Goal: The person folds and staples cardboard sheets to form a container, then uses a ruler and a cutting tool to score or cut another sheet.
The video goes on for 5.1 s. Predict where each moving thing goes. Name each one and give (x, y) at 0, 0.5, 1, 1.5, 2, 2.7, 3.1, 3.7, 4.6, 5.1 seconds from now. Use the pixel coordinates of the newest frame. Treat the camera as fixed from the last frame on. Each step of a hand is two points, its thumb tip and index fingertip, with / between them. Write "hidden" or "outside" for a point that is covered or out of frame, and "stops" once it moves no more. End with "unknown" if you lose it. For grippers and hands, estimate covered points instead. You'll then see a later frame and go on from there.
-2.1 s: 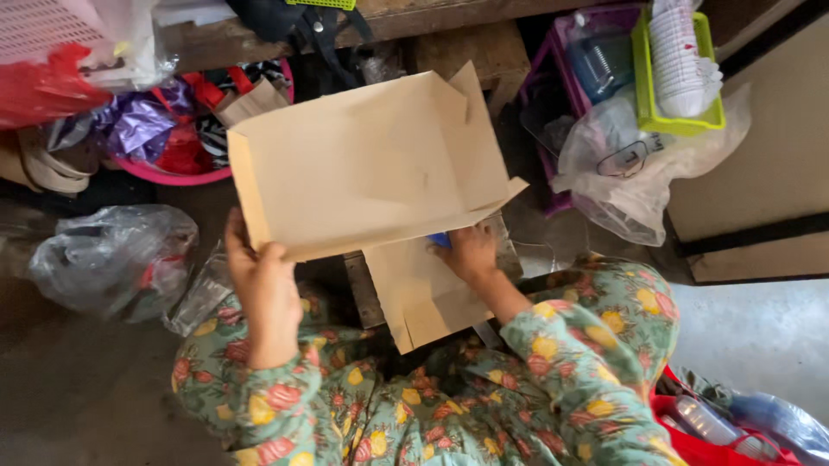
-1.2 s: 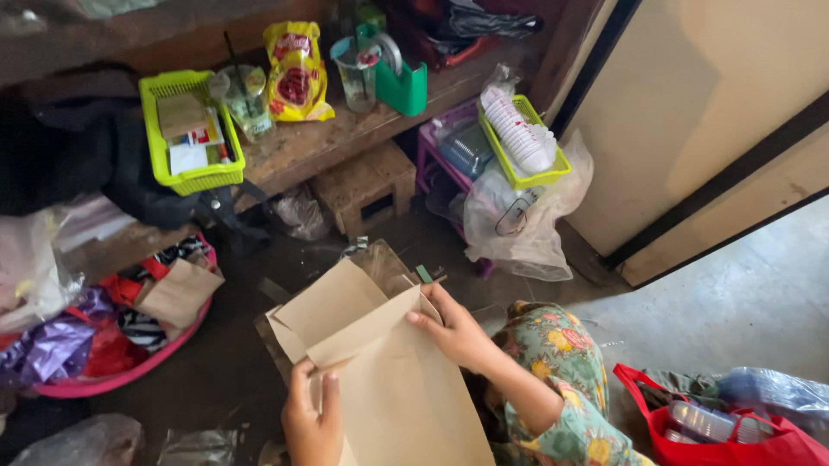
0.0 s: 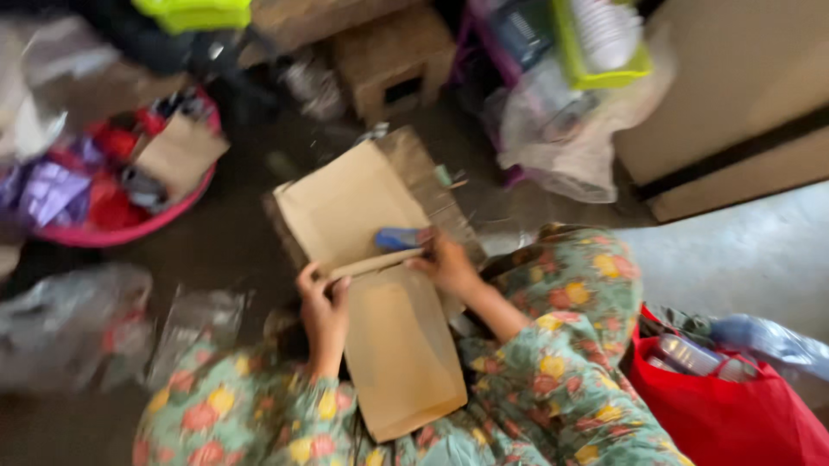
brown cardboard tray: (402, 347) (397, 347) (397, 349) (397, 349) (402, 348) (405, 349) (400, 357) (409, 363) (419, 348) (411, 342)
left hand: (344, 277)/(316, 263) (342, 283)/(342, 271) (345, 285)/(348, 274) (350, 290)/(354, 284) (364, 294)/(355, 275) (362, 280)/(367, 282) (362, 284)/(369, 292) (359, 282)/(378, 270) (349, 291)/(359, 285) (352, 291)/(371, 271)
right hand: (410, 263)/(420, 241) (400, 266)/(393, 252) (399, 268)/(390, 258) (392, 277)/(398, 275) (401, 286)/(398, 264) (374, 272)/(380, 272) (382, 268)/(385, 267) (394, 263)/(392, 258) (406, 250)/(411, 248) (414, 249)/(393, 257)

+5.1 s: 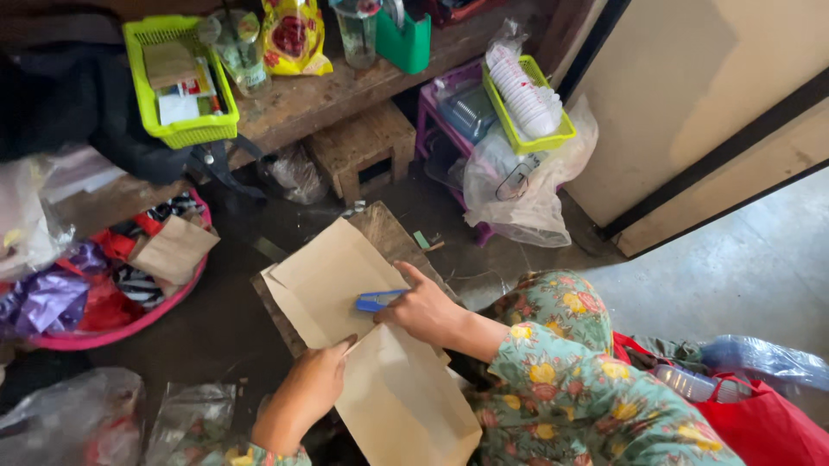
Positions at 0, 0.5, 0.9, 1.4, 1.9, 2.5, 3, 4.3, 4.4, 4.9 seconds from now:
brown cardboard tray: (404, 401) (358, 422) (366, 402) (390, 394) (387, 370) (446, 330) (359, 392) (293, 299) stops
brown cardboard tray blank with flaps: (334, 285) (334, 285) (334, 285) (334, 285) (334, 285) (334, 285) (334, 285) (400, 284) (376, 318) (309, 393)
blue stapler: (380, 302) (376, 302) (385, 253) (386, 276) (386, 283) (381, 303) (422, 234) (521, 244) (484, 271) (426, 280)
left hand: (342, 358)/(359, 337) (294, 380)/(306, 375) (308, 366)/(320, 358) (341, 341)/(348, 341) (346, 340)/(334, 299) (365, 332)/(333, 283) (280, 391)/(271, 340) (255, 297)/(240, 270) (294, 297)/(239, 261) (204, 365)/(170, 361)
right hand: (396, 309)/(378, 320) (378, 317)/(385, 281) (381, 230)/(369, 246) (375, 270)/(364, 281) (382, 277)/(362, 285) (378, 289)/(361, 298) (410, 244)/(405, 238) (488, 262)/(491, 239) (454, 290)/(457, 273) (420, 290)/(440, 273)

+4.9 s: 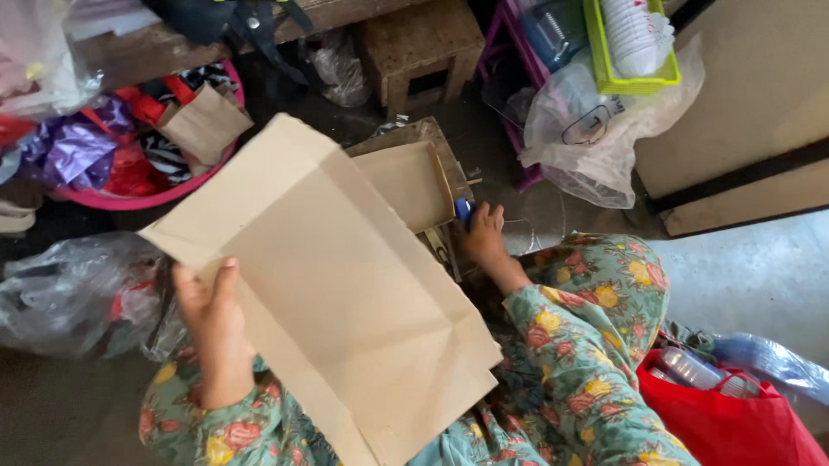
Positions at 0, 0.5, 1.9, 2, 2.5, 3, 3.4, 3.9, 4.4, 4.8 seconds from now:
brown cardboard tray blank with flaps: (334, 298) (444, 330) (424, 367) (425, 367) (426, 367) (427, 371) (427, 373) (418, 373) stops
left hand: (238, 248)/(204, 235) (373, 259)/(361, 251) (361, 291)/(364, 279) (365, 296)/(373, 284) (366, 295)/(368, 285) (368, 292)/(331, 264) (373, 289)/(369, 281) (360, 287)/(359, 280) (351, 291)/(356, 287) (371, 287)/(356, 294)
right hand: (455, 221)/(479, 208) (451, 227)/(456, 204) (418, 269)/(421, 264) (419, 271)/(420, 265) (419, 272)/(417, 242) (421, 272)/(421, 251) (421, 279)/(416, 264) (413, 270)/(412, 266) (407, 275)/(410, 280) (401, 292)/(406, 272)

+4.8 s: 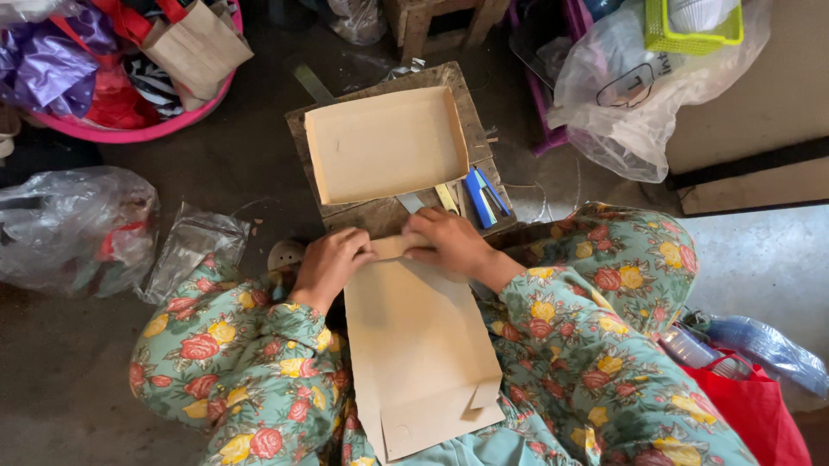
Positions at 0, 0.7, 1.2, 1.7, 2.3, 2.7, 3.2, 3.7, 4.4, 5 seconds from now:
brown cardboard tray blank with flaps: (420, 342) (422, 344) (418, 343) (409, 320) (396, 217) (471, 235) (495, 263) (540, 234) (414, 222) (330, 108)
blue stapler: (486, 195) (486, 195) (486, 195) (479, 186) (562, 111) (642, 31) (611, 43) (597, 152) (590, 61) (489, 217)
left hand: (377, 250)/(361, 256) (368, 245)/(380, 250) (363, 248)/(365, 256) (337, 219)/(350, 220) (276, 128)/(311, 116) (363, 142)/(403, 94) (420, 150)/(442, 146) (449, 157)/(390, 11) (309, 166)/(263, 92) (270, 218)/(195, 197)
right hand: (408, 257)/(415, 236) (392, 241)/(397, 236) (419, 225)/(415, 225) (464, 196)/(492, 171) (571, 68)/(557, 76) outside outside/(531, 37) (594, 137)/(488, 111) (648, 6)/(549, 6) (485, 159)/(489, 170)

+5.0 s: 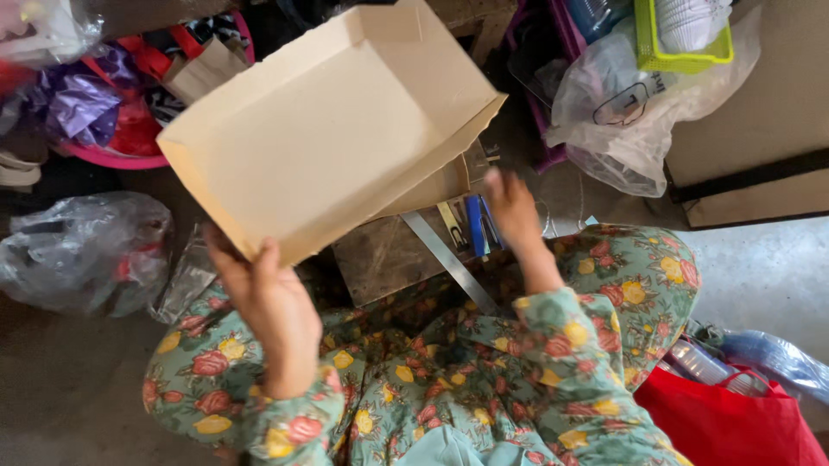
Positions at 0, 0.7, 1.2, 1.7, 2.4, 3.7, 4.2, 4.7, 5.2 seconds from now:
brown cardboard tray blank with flaps: (330, 129) (407, 285) (417, 313) (417, 316) (420, 322) (422, 328) stops
left hand: (274, 236)/(204, 218) (340, 231)/(316, 213) (347, 264)/(349, 260) (362, 263)/(364, 254) (363, 256)/(364, 245) (379, 265)/(368, 272) (376, 266)/(375, 263) (360, 270)/(370, 270) (368, 268)/(390, 250)
right hand: (482, 172)/(487, 183) (421, 205)/(430, 191) (428, 224)/(425, 221) (417, 241)/(414, 237) (423, 241)/(420, 229) (410, 261)/(417, 254) (406, 254)/(411, 249) (406, 244)/(405, 248) (424, 243)/(427, 239)

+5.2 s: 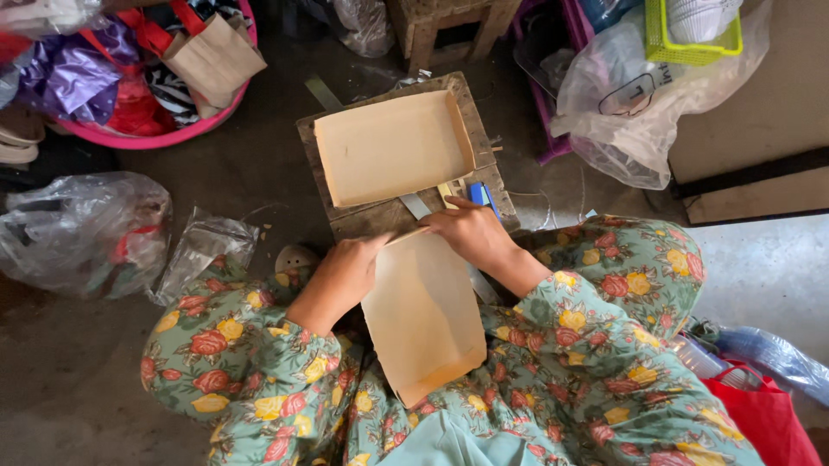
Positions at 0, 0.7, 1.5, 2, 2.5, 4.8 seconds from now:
brown cardboard tray blank with flaps: (424, 317) (412, 265) (461, 289) (473, 288) (498, 273) (373, 155)
blue stapler: (483, 197) (479, 205) (496, 160) (498, 150) (474, 189) (489, 160)
left hand: (370, 253)/(393, 236) (336, 231)/(362, 197) (413, 223)/(426, 189) (424, 225)/(436, 187) (420, 225)/(387, 133) unknown
right hand: (428, 230)/(430, 226) (465, 210)/(493, 191) (492, 140)/(482, 142) (488, 124)/(469, 153) (510, 182)/(450, 182) (474, 171)/(501, 159)

